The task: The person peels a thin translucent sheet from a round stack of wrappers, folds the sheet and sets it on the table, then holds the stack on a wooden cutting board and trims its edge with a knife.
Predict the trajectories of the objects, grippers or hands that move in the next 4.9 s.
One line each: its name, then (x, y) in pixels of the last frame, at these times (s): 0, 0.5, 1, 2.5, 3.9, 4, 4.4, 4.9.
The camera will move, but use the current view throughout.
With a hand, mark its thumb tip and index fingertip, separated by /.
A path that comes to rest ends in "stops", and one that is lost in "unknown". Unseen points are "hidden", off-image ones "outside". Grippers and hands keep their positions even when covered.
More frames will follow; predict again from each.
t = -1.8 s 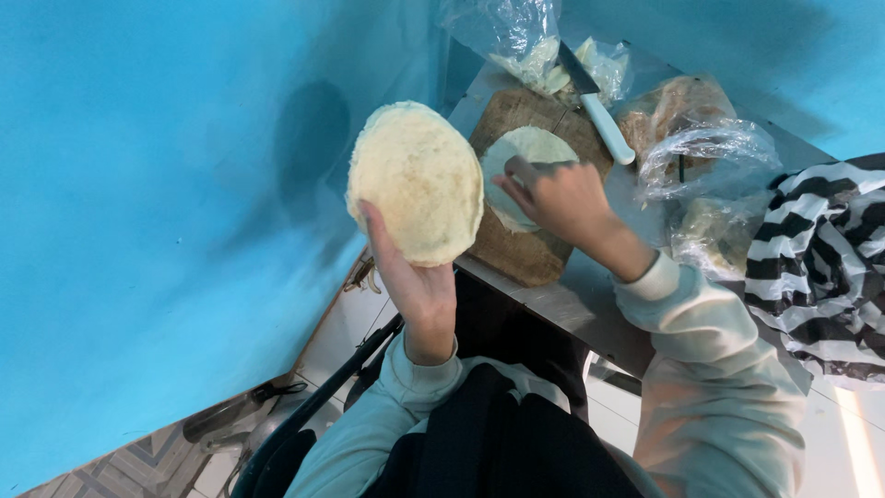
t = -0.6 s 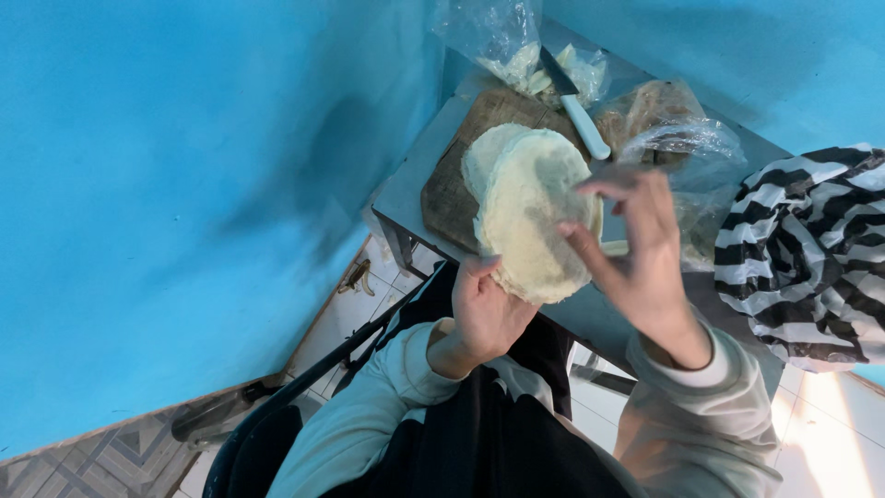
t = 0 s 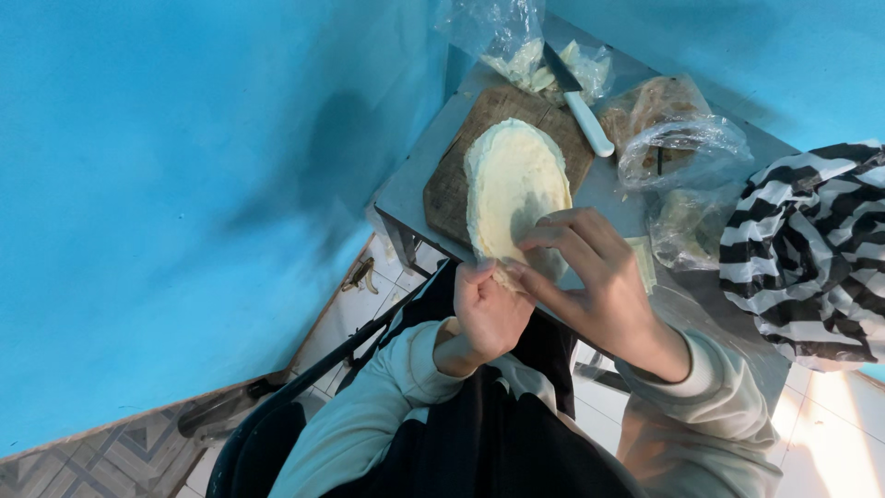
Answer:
round stack of wrappers: (517, 198) (510, 193) (512, 189) (541, 188) (526, 183) (526, 182) stops
left hand: (484, 261)/(522, 221) (497, 264)/(529, 238) (497, 248)/(528, 227) (527, 255)/(536, 220) (544, 243)/(542, 211) (544, 244)/(540, 209) (555, 244)/(547, 206) (566, 249)/(553, 206)
right hand: (518, 271)/(533, 242) (519, 261)/(528, 247) (521, 258)/(526, 236) (547, 247)/(549, 226) (562, 244)/(568, 215) (566, 237)/(574, 215) (572, 234)/(575, 210) (591, 218)/(594, 201)

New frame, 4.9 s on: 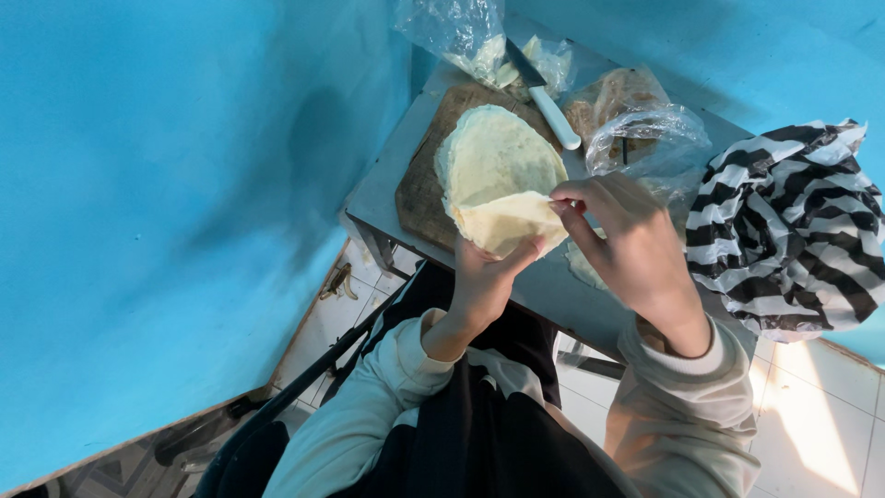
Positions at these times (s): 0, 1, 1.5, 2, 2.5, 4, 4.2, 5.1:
round stack of wrappers: (503, 180) (531, 198) (541, 209) (552, 217) (565, 251) (586, 289) (582, 286) (357, 226)
thin translucent wrapper sheet: (506, 196) (533, 199) (548, 200) (557, 204) (577, 209) (640, 198) (642, 185) (583, 30)
left hand: (540, 244)/(524, 202) (543, 251)/(537, 206) (555, 263)/(543, 211) (554, 261)/(554, 217) (560, 266)/(567, 235) (553, 309)/(569, 281) (542, 311)/(562, 268) (338, 276)/(323, 213)
right hand: (561, 212)/(563, 195) (560, 246)/(568, 206) (579, 227)/(587, 204) (579, 227)/(578, 206) (590, 200)/(595, 191) (653, 138)/(659, 126) (660, 120)/(670, 117) (557, 32)/(572, 24)

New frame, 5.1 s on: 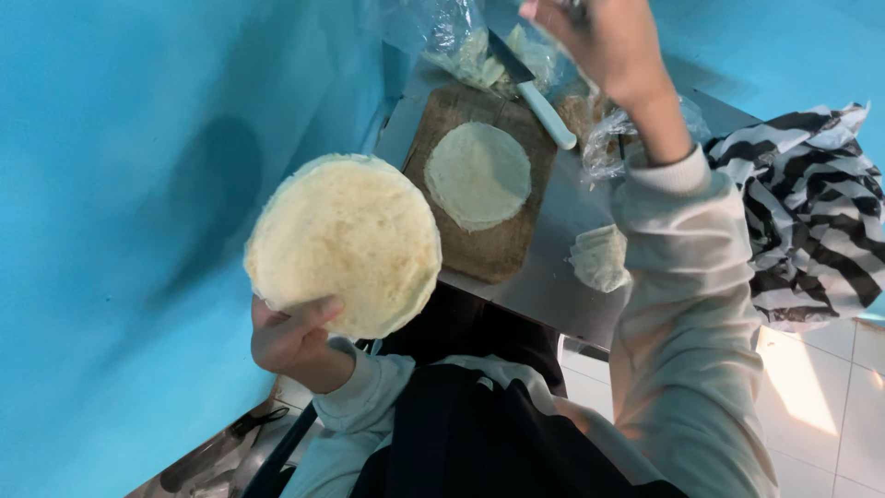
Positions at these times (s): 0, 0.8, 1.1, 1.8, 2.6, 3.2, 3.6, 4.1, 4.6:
round stack of wrappers: (344, 246) (399, 213) (451, 206) (499, 212) (514, 217) (523, 214) (519, 215) (522, 225) (527, 235)
thin translucent wrapper sheet: (570, 17) (496, 179) (489, 176) (465, 163) stops
left hand: (330, 303)/(307, 235) (385, 267)/(373, 210) (405, 240)/(419, 198) (418, 225)/(470, 195) (443, 232)/(493, 204) (537, 293)/(531, 224) (538, 294)/(532, 225) (533, 292)/(526, 225) (534, 294)/(532, 232)
right hand: (541, 19)/(557, 9) (482, 145)/(491, 128) (516, 127)/(517, 103) (548, 308)/(546, 287) (553, 296)/(551, 277) (554, 278)/(542, 248) (556, 276)/(542, 238) (564, 259)/(562, 219) (560, 254)/(558, 235)

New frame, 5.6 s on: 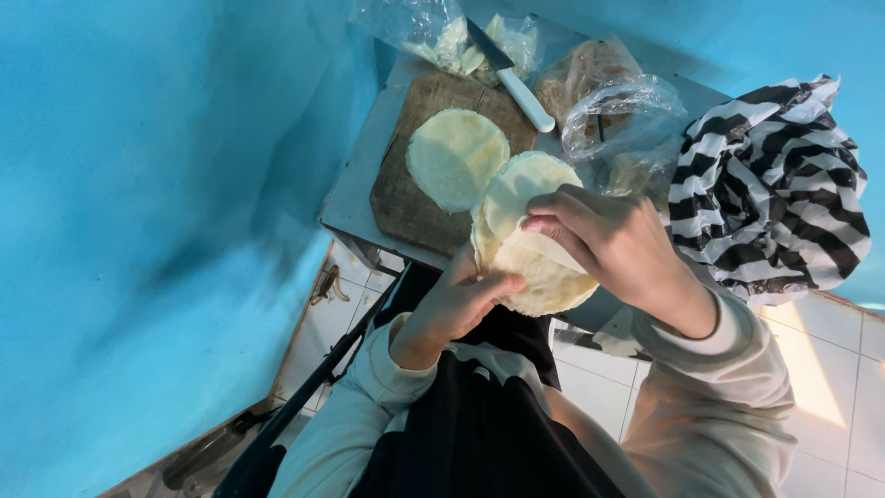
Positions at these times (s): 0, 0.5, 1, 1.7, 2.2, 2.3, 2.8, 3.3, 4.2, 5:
round stack of wrappers: (535, 252) (540, 258) (538, 245) (540, 240) (520, 251) (506, 250) (431, 242) (334, 199) (361, 194) (401, 173)
thin translucent wrapper sheet: (532, 228) (553, 214) (550, 188) (586, 155) (595, 113) (583, 97) outside (480, 68) (460, 150) (467, 144)
left hand: (518, 280)/(530, 230) (510, 283)/(523, 234) (508, 278)/(520, 226) (508, 281)/(522, 232) (480, 291)/(493, 237) (460, 294)/(477, 237) (390, 294)/(403, 231) (334, 252)/(309, 199) (357, 249)/(335, 201) (399, 226)/(377, 174)
right hand: (536, 232)/(537, 212) (546, 197)/(548, 177) (571, 135)/(584, 126) (624, 78)/(634, 80) (628, 38)/(646, 38) (628, 29)/(642, 28) outside (514, 54)/(523, 45) (455, 215)/(452, 192) (533, 182)/(524, 167)

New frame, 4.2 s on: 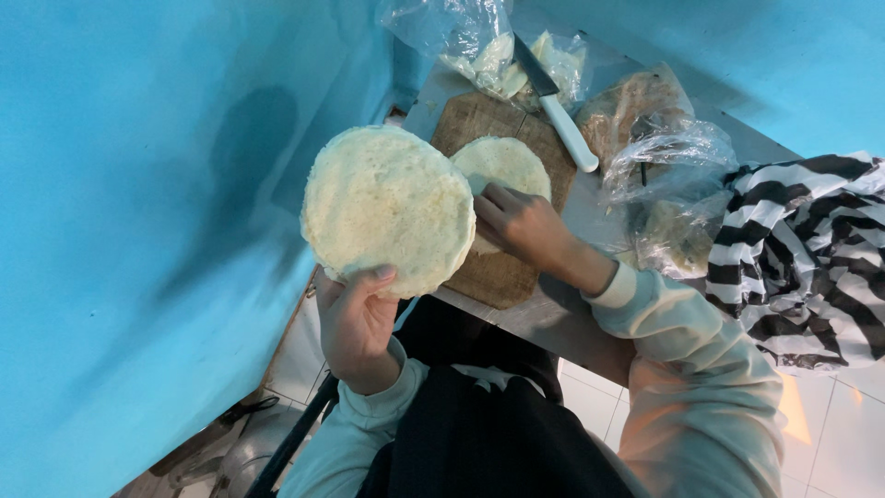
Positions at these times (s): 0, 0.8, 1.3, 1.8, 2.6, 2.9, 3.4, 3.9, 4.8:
round stack of wrappers: (389, 210) (435, 194) (514, 218) (571, 259) (579, 278) (578, 270) (576, 287) (581, 283) (590, 298)
thin translucent wrapper sheet: (503, 180) (527, 192) stops
thin translucent wrapper sheet: hidden hidden hidden hidden (590, 276) (581, 264) (588, 249) (616, 216) (664, 182)
left hand: (382, 271)/(359, 213) (430, 252)/(409, 191) (492, 278)/(492, 216) (517, 305)/(557, 266) (554, 306)/(569, 269) (569, 312)/(572, 263) (573, 316)/(578, 273) (571, 313)/(576, 278) (568, 330)/(576, 276)
right hand: (476, 228)/(477, 205) (565, 208)/(558, 191) (621, 236)/(622, 216) (580, 357)/(587, 329) (597, 321)/(594, 275) (593, 308)/(599, 283) (608, 250)/(612, 232) (647, 180)/(651, 173) (690, 112)/(694, 109)

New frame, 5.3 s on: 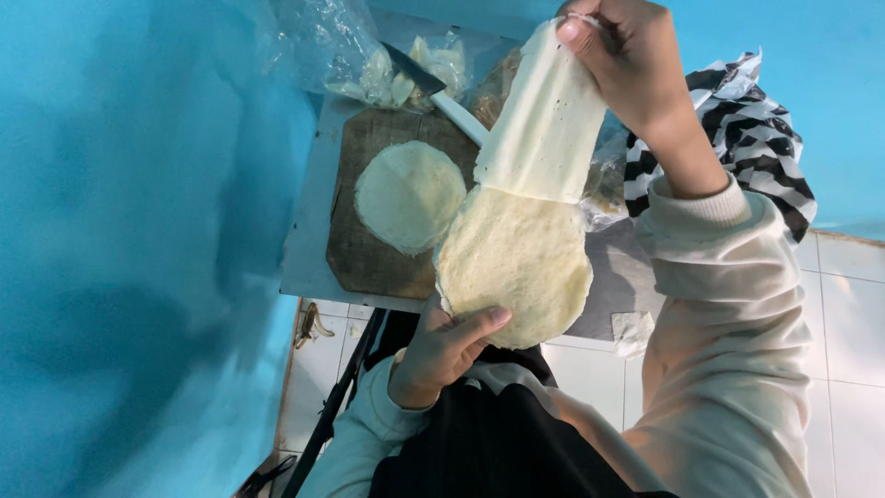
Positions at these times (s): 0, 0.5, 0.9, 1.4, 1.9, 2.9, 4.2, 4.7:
round stack of wrappers: (513, 266) (344, 279) (308, 266) (344, 248) (460, 225) (479, 232) (489, 229) (482, 217)
thin translucent wrapper sheet: (545, 116) (489, 38) (416, 198) (425, 184) (397, 194) stops
left hand: (498, 315)/(499, 260) (351, 345)/(314, 285) (329, 326)/(277, 282) (359, 307)/(318, 257) (429, 260)/(450, 221) (477, 280)/(479, 234) (476, 280)/(491, 239) (466, 281)/(490, 251)
right hand: (565, 25)/(571, 36) (480, 10)/(481, 9) (391, 151)/(398, 147) (406, 157)/(411, 130) (505, 290)/(498, 258) (527, 263)/(523, 253) (503, 271)/(497, 258) (488, 286)/(485, 259)

